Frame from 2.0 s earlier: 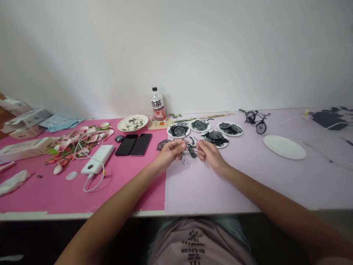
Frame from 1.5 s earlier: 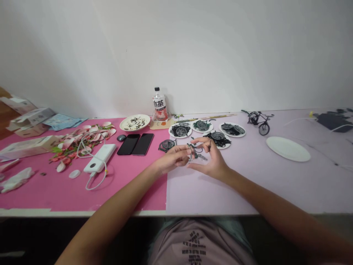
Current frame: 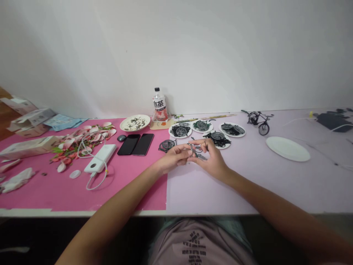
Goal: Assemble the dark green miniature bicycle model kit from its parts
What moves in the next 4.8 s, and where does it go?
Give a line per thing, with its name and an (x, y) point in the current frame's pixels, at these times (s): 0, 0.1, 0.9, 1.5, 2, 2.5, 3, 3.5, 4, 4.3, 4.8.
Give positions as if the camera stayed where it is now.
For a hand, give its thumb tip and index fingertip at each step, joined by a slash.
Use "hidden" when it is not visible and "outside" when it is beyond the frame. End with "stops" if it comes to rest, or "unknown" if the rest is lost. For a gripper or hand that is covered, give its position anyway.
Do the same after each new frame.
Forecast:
dark green miniature bicycle frame: (173, 144) (173, 144) (173, 144) (173, 144) (173, 144) (173, 144) (173, 144) (172, 145) (180, 145) (183, 145) (191, 144)
left hand: (194, 153)/(192, 154) (193, 151)/(192, 154) (193, 152)/(191, 156) (194, 151)/(190, 159) (191, 149)/(189, 149) (191, 153)/(192, 152) (158, 148)/(163, 146) (167, 147)/(168, 147) (179, 148)/(179, 145) (186, 148)/(184, 147) (186, 153)/(189, 152)
right hand: (189, 157)/(199, 152) (189, 158)/(197, 151) (188, 160)/(192, 147) (188, 158)/(193, 151) (194, 151)/(207, 153) (191, 152)/(203, 154) (192, 153)/(204, 154) (191, 153)/(204, 156) (192, 152)/(204, 155) (193, 151)/(204, 155) (196, 149)/(204, 154)

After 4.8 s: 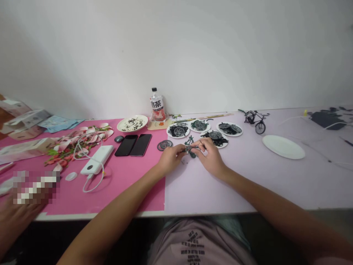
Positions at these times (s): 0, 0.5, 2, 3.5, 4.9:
dark green miniature bicycle frame: (188, 144) hidden (185, 148) (185, 153) (186, 151)
right hand: (194, 149)/(202, 154) (193, 150)/(199, 154) (189, 158)/(198, 158) (196, 150)/(204, 150) (188, 157)/(200, 151)

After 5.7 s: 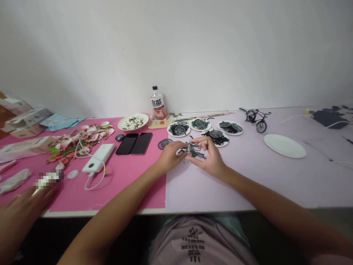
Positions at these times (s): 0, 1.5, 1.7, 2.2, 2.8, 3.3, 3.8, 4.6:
small dark green bicycle rear-fork and crank assembly: (196, 152) (195, 153) (195, 153) (195, 153) (195, 152) (194, 145) stops
dark green miniature bicycle frame: (186, 149) (185, 150) (185, 150) (185, 150) (184, 152) (192, 156) (192, 157) (192, 159)
right hand: (188, 157)/(196, 147) (186, 160)/(192, 146) (186, 160)/(191, 144) (187, 158)/(190, 145) (187, 157)/(191, 145) (189, 153)/(203, 148) stops

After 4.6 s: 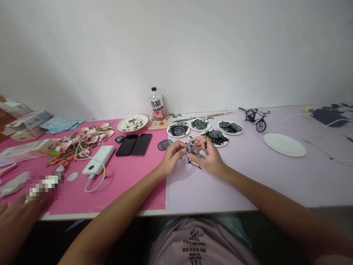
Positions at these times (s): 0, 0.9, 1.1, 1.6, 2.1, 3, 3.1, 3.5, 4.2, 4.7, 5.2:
small dark green bicycle rear-fork and crank assembly: (192, 147) (193, 152) stops
dark green miniature bicycle frame: (192, 160) (188, 156) (188, 156) (188, 154) stops
left hand: (187, 149)/(187, 151) (185, 148)/(176, 152) (184, 148)/(175, 153) (187, 149)/(177, 153) (187, 148)/(178, 152) (185, 148)/(177, 153) (185, 148)/(177, 153) (183, 145)/(181, 152) (184, 145)/(186, 150) (185, 148)/(182, 150) (183, 149)/(183, 149)

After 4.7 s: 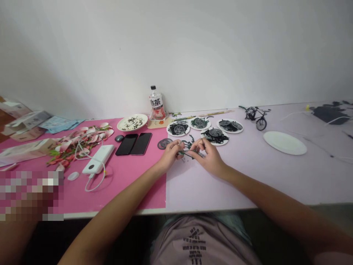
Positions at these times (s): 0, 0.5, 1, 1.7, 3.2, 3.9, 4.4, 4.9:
dark green miniature bicycle frame: (185, 152) (185, 152) (187, 143) (188, 148) (187, 147) stops
left hand: (184, 147)/(181, 149) (183, 148)/(183, 148) (184, 147)/(183, 146) (187, 144)/(182, 144) (184, 139)/(181, 150) (189, 143)/(186, 147) (185, 139)/(183, 144) (186, 144)/(183, 141)
right hand: (189, 151)/(203, 152) (189, 151)/(203, 152) (194, 143)/(207, 144) (191, 147)/(203, 147) (192, 147)/(203, 150) (195, 145)/(198, 154) (199, 142)/(195, 142) (194, 144)/(192, 145)

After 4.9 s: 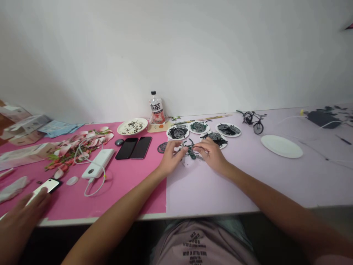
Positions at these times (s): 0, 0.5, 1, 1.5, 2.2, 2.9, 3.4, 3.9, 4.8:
dark green miniature bicycle frame: (187, 149) (187, 148) (187, 148) (187, 148) (188, 147) (189, 147) (189, 148) (191, 145) (196, 157)
left hand: (187, 148)/(183, 145) (186, 148)/(187, 149) (189, 140)/(190, 145) (188, 146)/(185, 152) (187, 148)/(183, 154) (189, 149)/(188, 148) (191, 147)/(191, 150) (190, 144)/(191, 145) (192, 145)/(190, 147)
right hand: (194, 148)/(192, 149) (191, 147)/(192, 150) (194, 143)/(194, 146) (192, 149)/(193, 153) (192, 150)/(193, 154) (193, 150)/(195, 155) (191, 152)/(187, 142) (194, 150)/(194, 137) (195, 148)/(194, 142)

